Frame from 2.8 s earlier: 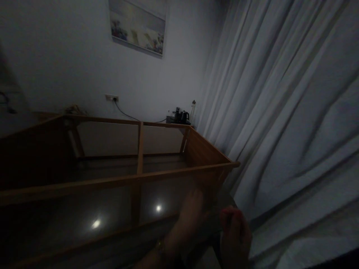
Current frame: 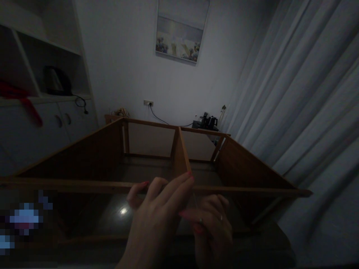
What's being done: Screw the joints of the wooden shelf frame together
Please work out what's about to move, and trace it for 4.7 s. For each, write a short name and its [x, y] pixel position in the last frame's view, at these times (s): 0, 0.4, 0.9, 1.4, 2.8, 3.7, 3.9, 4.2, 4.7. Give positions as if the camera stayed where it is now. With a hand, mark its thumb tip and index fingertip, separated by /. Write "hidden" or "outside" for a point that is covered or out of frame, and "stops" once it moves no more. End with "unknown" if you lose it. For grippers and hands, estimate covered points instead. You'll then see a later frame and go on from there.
small metal hex key: [196, 203] [195, 201] [195, 202] [215, 208] [174, 251] [173, 253] [172, 250] hidden hidden
left hand: [180, 196]/[192, 179] [181, 197]/[194, 180] [181, 199]/[194, 180] [183, 192]/[195, 178] [165, 237]/[169, 234] stops
right hand: [198, 221]/[183, 217] [204, 219]/[189, 221] [201, 218]/[188, 220] [244, 239]/[217, 232] [179, 265]/[169, 265] [174, 264]/outside [174, 262]/outside [172, 263]/[167, 268] [171, 266]/outside

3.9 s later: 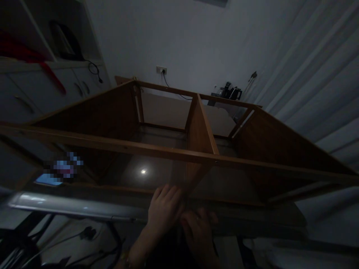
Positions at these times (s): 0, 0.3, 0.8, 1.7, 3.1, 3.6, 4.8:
right hand: [188, 218]/[182, 223] [186, 218]/[181, 219] [184, 219]/[180, 220] [185, 220]/[182, 221] [192, 224]/[186, 216] [190, 218]/[185, 216] [194, 219]/[190, 223]

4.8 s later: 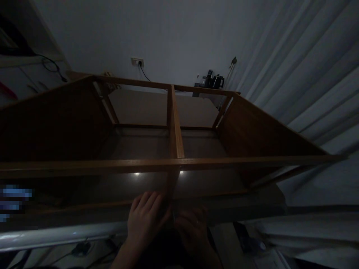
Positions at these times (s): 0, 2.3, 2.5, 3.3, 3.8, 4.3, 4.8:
left hand: [165, 202]/[164, 199] [162, 205]/[172, 198] unknown

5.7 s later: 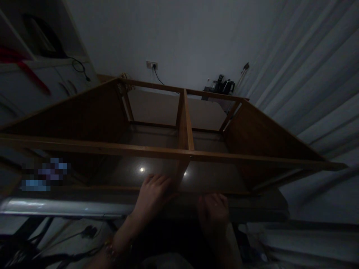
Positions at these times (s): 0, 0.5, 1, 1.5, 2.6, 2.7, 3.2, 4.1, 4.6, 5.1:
left hand: [175, 193]/[171, 187] [175, 192]/[173, 186] [175, 190]/[178, 173] [173, 190]/[181, 175] [172, 193]/[178, 177] stops
right hand: [202, 197]/[201, 208] [202, 161]/[193, 160] [191, 167]/[184, 168] [188, 171]/[182, 173] [187, 211]/[184, 216] [184, 212]/[183, 218] [183, 211]/[182, 219] [184, 211]/[181, 217] [185, 211]/[182, 215] [181, 213]/[178, 215]

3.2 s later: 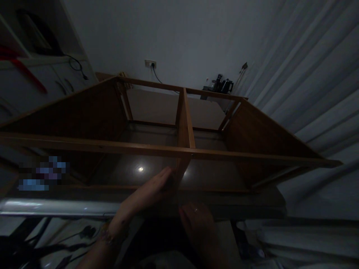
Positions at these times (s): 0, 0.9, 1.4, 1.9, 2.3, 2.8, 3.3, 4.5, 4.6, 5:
right hand: [183, 209]/[182, 217] [184, 209]/[181, 215] [185, 209]/[182, 213] [181, 211]/[178, 213] [178, 212]/[180, 212] [179, 210]/[184, 217] [178, 209]/[184, 219] [179, 212]/[169, 203] [178, 213]/[169, 204] [175, 210]/[169, 210]

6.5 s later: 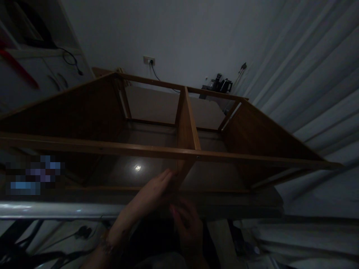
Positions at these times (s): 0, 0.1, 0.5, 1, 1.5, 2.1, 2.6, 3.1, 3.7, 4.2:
left hand: [171, 192]/[178, 176] [171, 193]/[178, 176] [170, 193]/[177, 175] [171, 193]/[177, 175] [172, 195]/[178, 174] [177, 199]/[178, 172] [178, 198]/[178, 172] [177, 197]/[178, 172] [179, 192]/[179, 174] [180, 190]/[179, 175]
right hand: [174, 213]/[178, 202] [175, 213]/[178, 200] [175, 211]/[176, 200] [178, 215]/[173, 209] [179, 218]/[170, 213] [179, 213]/[179, 208] [185, 214]/[179, 213] [181, 214]/[181, 223] [179, 212]/[178, 209] [179, 213]/[172, 208]

